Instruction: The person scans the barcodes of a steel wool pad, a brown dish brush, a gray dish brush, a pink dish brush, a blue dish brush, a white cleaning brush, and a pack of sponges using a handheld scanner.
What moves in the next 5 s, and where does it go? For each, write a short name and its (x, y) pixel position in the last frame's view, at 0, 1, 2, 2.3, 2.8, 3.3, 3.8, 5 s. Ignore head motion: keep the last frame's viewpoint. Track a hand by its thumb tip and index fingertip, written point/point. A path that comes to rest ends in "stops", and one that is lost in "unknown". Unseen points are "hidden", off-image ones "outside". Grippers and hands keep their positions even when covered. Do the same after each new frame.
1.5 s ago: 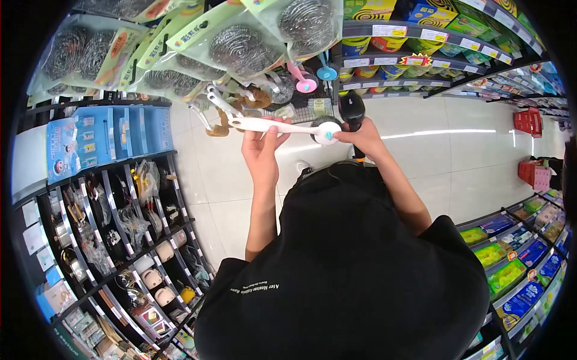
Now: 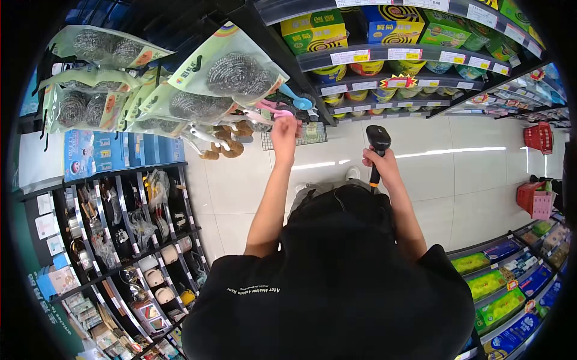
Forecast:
black handheld barcode scanner: (378, 144) (381, 147) (360, 147) (352, 145) (324, 156) (316, 178) (313, 177) (314, 188)
blue dish brush: (295, 98) (295, 111) (289, 153) (292, 168) (279, 168) (277, 172) (279, 178) (285, 188)
pack of steel wool pads: (189, 105) (189, 105) (189, 105) (189, 105) (189, 105) (189, 105) (191, 104) (188, 131)
left hand: (295, 121)/(294, 120) (295, 107)/(290, 114) (255, 161)/(263, 152) (252, 169)/(262, 160) (289, 189)/(289, 188) (276, 201)/(274, 199) (216, 125)/(186, 124) (199, 157)/(203, 155)
right hand: (366, 151)/(369, 149) (369, 154)/(372, 153) (347, 158)/(348, 154) (338, 165)/(343, 151) (305, 179)/(314, 162) (297, 195)/(303, 183) (298, 196)/(303, 184) (299, 204)/(306, 195)

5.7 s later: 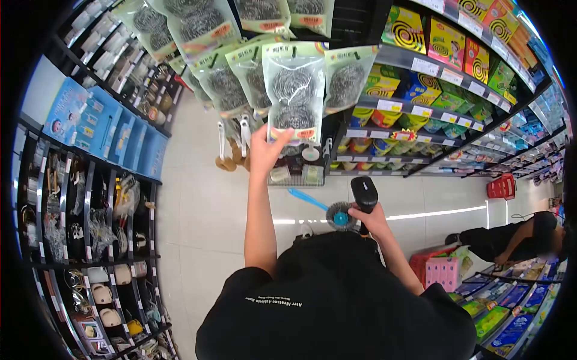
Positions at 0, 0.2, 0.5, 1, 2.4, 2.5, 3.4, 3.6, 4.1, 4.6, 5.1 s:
black handheld barcode scanner: (364, 195) (365, 195) (367, 192) (343, 187) (376, 153) (380, 151) (397, 154) (393, 160) (396, 159) (383, 160) (382, 164)
blue dish brush: (320, 205) (320, 204) (321, 198) (291, 192) (333, 177) (338, 175) (349, 161) (343, 162) (338, 164) (342, 162) (363, 170)
pack of steel wool pads: (294, 93) (291, 86) (295, 78) stops
left hand: (289, 132)/(286, 133) (290, 124)/(284, 122) (276, 150)/(277, 152) (317, 218)/(307, 224) (352, 196)/(344, 198) (355, 196)/(346, 196) (361, 189)/(357, 182) (355, 190)/(353, 186) (353, 191)/(350, 187) (352, 197)/(351, 193) (362, 204)/(361, 199)
right hand: (349, 212)/(353, 204) (350, 212)/(353, 204) (351, 207)/(354, 201) (328, 206)/(332, 196) (370, 179)/(369, 169) (374, 177)/(373, 168) (384, 172)/(383, 164) (379, 179)/(380, 171) (380, 179)/(380, 168) (373, 182)/(369, 169) (374, 184)/(366, 165)

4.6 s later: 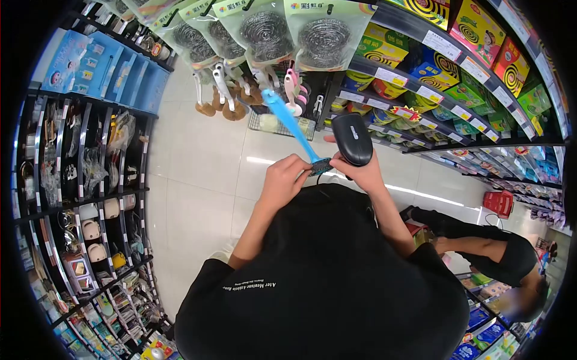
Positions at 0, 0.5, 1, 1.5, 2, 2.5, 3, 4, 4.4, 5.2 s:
black handheld barcode scanner: (352, 141) (353, 144) (354, 151) (385, 145) (400, 165) (398, 163) (392, 161) (407, 205) (406, 202) (379, 153)
blue dish brush: (298, 134) (326, 146) (344, 182) (318, 137) (317, 118) (325, 101) (323, 90) stops
white cleaning brush: (319, 103) (319, 103) (319, 103) (319, 103) hidden hidden hidden (318, 111) (317, 122) (319, 161)
left hand: (308, 172)/(307, 168) (322, 180)/(321, 175) (325, 173)/(330, 159) (316, 151)/(309, 147) (318, 133)/(310, 129) (329, 112)/(322, 108) (323, 111)/(318, 105) (321, 113)/(314, 108) (323, 134)/(316, 131) (324, 160)/(319, 149)
right hand: (333, 163)/(333, 146) (335, 165)/(333, 140) (347, 176)/(335, 163) (370, 154)/(371, 140) (385, 172)/(386, 168) (382, 171)/(385, 165) (379, 169)/(379, 165) (394, 212)/(397, 206) (395, 212)/(395, 206) (367, 166)/(362, 154)

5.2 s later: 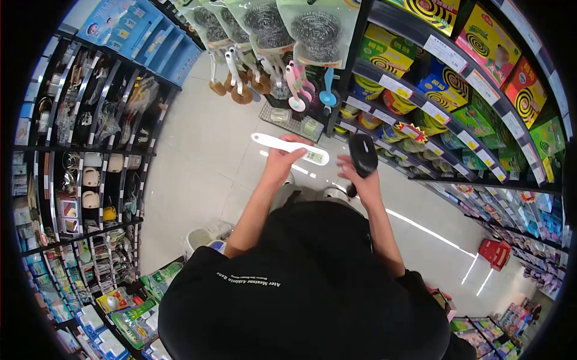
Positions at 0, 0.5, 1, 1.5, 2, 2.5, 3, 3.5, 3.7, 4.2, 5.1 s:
black handheld barcode scanner: (362, 157) (332, 121) (292, 101) (271, 106) (215, 132) (220, 134) (223, 146) (248, 118) (253, 115) (263, 119) (259, 124)
white cleaning brush: (293, 148) (263, 129) (232, 124) (220, 104) (222, 103) (225, 110) (231, 110) (233, 107) (234, 108) (237, 115) (226, 118)
left hand: (304, 153)/(302, 140) (235, 121)/(237, 113) (223, 132)/(220, 122) (211, 122)/(227, 124) (212, 118)/(230, 118) (216, 123)/(231, 126) (225, 131)/(230, 135) (228, 131)/(238, 119) (229, 130)/(237, 117) (230, 136)/(236, 121) (219, 142)/(227, 125)
right hand: (345, 167)/(345, 155) (309, 134)/(315, 127) (270, 118)/(280, 110) (253, 122)/(261, 110) (213, 148)/(212, 111) (217, 147)/(217, 118) (228, 160)/(224, 142) (230, 141)/(236, 124) (238, 137)/(242, 125) (250, 138)/(252, 127) (244, 146)/(247, 134)

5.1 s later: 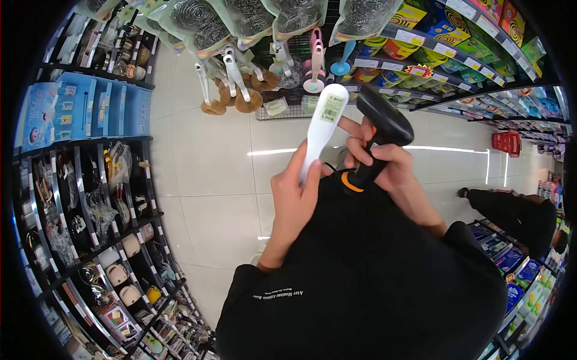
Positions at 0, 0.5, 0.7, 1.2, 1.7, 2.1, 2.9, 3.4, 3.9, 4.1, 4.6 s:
black handheld barcode scanner: (383, 121) (394, 127) (387, 126) (401, 144) (400, 153) (393, 153) (386, 130) (452, 108) (477, 131) (478, 132) (477, 135)
white cleaning brush: (324, 128) (318, 134) (318, 134) (323, 151) (318, 153) (319, 146) (339, 131) (372, 134) (367, 130) (367, 127) (350, 119)
left hand: (316, 162)/(310, 138) (315, 177)/(314, 151) (315, 173)/(314, 150) (318, 186)/(324, 202) (323, 191)/(328, 212) (320, 182)/(325, 207) (337, 161)/(341, 165) (354, 147)/(353, 148) (362, 129)/(356, 135) (359, 128)/(355, 133) (344, 117)/(344, 122)
right hand: (378, 152)/(368, 137) (388, 170)/(377, 149) (380, 169)/(364, 145) (395, 193)/(347, 143) (382, 203)/(342, 153) (377, 199)/(342, 155) (375, 160)/(357, 129) (445, 123)/(438, 106) (471, 140)/(468, 128) (473, 141)/(470, 131) (472, 142)/(470, 134)

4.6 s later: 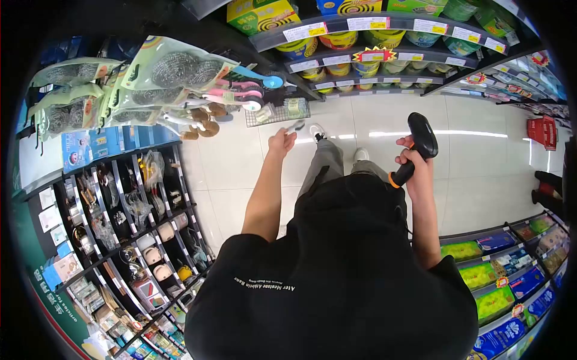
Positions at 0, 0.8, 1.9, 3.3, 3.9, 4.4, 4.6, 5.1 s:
black handheld barcode scanner: (421, 140) (407, 136) hidden (403, 141) (401, 141) (395, 131) (385, 125) (354, 142)
white cleaning brush: (293, 129) (284, 98) (285, 94) stops
left hand: (285, 129)/(287, 133) (278, 98)/(280, 103) (277, 99)/(279, 103) (283, 96)/(282, 103) (281, 89)/(278, 96) (295, 166)/(296, 173) (281, 194)/(285, 197) (283, 180)/(285, 180)
right hand: (407, 152)/(408, 138) (391, 146)/(392, 135) unknown

